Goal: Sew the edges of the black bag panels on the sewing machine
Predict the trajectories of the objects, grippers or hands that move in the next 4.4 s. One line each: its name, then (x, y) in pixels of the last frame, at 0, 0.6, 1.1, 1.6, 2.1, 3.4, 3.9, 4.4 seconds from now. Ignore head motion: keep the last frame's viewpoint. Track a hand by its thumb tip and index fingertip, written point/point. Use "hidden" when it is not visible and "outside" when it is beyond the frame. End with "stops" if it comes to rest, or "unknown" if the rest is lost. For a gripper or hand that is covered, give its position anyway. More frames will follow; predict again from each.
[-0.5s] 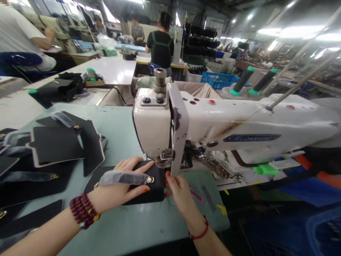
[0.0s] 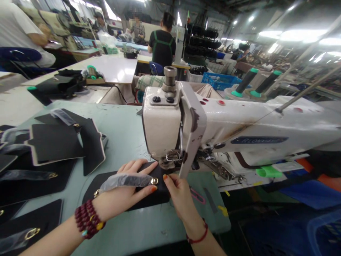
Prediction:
narrow black bag panel with wrapped handle: (129, 188) (131, 183) (133, 181) (133, 178) (133, 178) (126, 177) (133, 172) (133, 172)
left hand: (151, 186)/(157, 166) (151, 181)/(155, 164) (154, 185)/(156, 166) (154, 181)/(155, 164) (154, 177)/(152, 168) (155, 173)/(156, 165) unknown
right hand: (165, 175)/(164, 187) (165, 170)/(161, 177) (164, 181)/(162, 190) (164, 178)/(161, 188) (164, 177)/(162, 188) (164, 176)/(166, 193) (164, 169)/(163, 189) (164, 168)/(164, 183)

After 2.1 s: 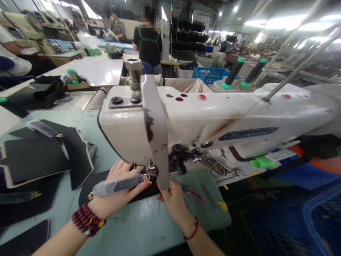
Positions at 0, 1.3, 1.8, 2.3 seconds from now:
narrow black bag panel with wrapped handle: (121, 188) (112, 188) (120, 181) (121, 181)
right hand: (158, 181)/(157, 192) (158, 179)/(162, 197) (157, 172)/(158, 193) (157, 171)/(158, 187)

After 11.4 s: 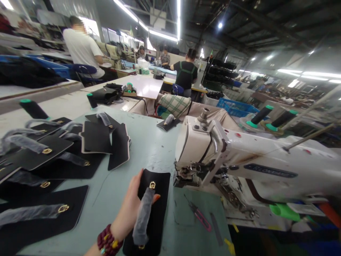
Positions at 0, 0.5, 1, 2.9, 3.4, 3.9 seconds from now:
narrow black bag panel with wrapped handle: (148, 212) (149, 217) (138, 217) (171, 125) hidden hidden
wide black bag panel with wrapped handle: (35, 219) (35, 219) (35, 219) (152, 170) (156, 168) (156, 172)
left hand: (156, 190)/(144, 169) (130, 202)/(139, 191) (112, 211)/(122, 209) (156, 173)/(155, 165) unknown

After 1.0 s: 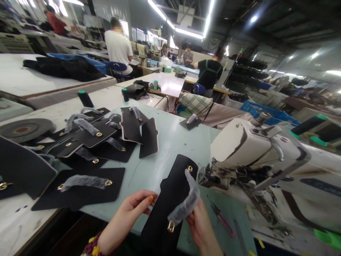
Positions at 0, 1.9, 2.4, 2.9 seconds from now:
narrow black bag panel with wrapped handle: (172, 206) (204, 126) hidden hidden
wide black bag panel with wrapped handle: (83, 188) (179, 166) (181, 164) (182, 169)
left hand: (151, 195)/(157, 196) (188, 169)/(184, 162) unknown
right hand: (188, 194)/(186, 192) (204, 192)/(196, 203) (205, 180)/(195, 187) (206, 181)/(195, 186)

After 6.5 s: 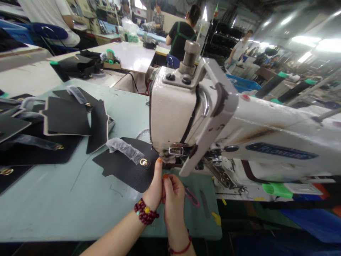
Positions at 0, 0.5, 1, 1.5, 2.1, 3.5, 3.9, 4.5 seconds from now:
narrow black bag panel with wrapped handle: hidden hidden hidden hidden (151, 99) (107, 138) (103, 148) (149, 81)
wide black bag panel with wrapped handle: (127, 162) (128, 160) (128, 159) (129, 160) (119, 176) (131, 172) stops
pink thread snips: (191, 196) (191, 196) (191, 196) (191, 196) (191, 196) (179, 203) (145, 170) (177, 196)

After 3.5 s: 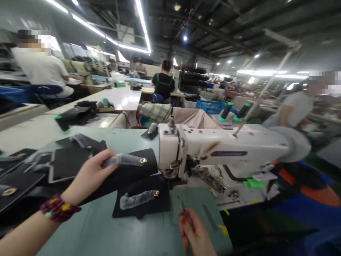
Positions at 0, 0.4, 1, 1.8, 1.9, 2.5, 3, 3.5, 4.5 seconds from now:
narrow black bag panel with wrapped handle: (121, 171) (118, 179) (145, 122) (148, 133) (148, 133) hidden hidden hidden hidden
wide black bag panel with wrapped handle: (142, 198) (142, 198) (142, 198) (132, 198) (132, 197) (134, 192) (132, 190) (132, 189) (134, 188)
pink thread snips: (184, 213) (153, 191) (182, 210) (191, 201) stops
left hand: (121, 160)/(118, 161) (119, 165)/(117, 166) (141, 120)/(128, 107) (152, 195)/(157, 177) (152, 193)/(157, 178) (153, 188)/(156, 176) (153, 187)/(155, 176) (155, 185)/(154, 178) (158, 183)/(158, 180)
right hand: (183, 213)/(179, 214) (154, 180)/(148, 185) (183, 214)/(176, 217) (166, 193)/(163, 208) (166, 192)/(162, 208) (166, 185)/(161, 200) (166, 194)/(161, 208) (165, 192)/(161, 208) (165, 190)/(162, 208)

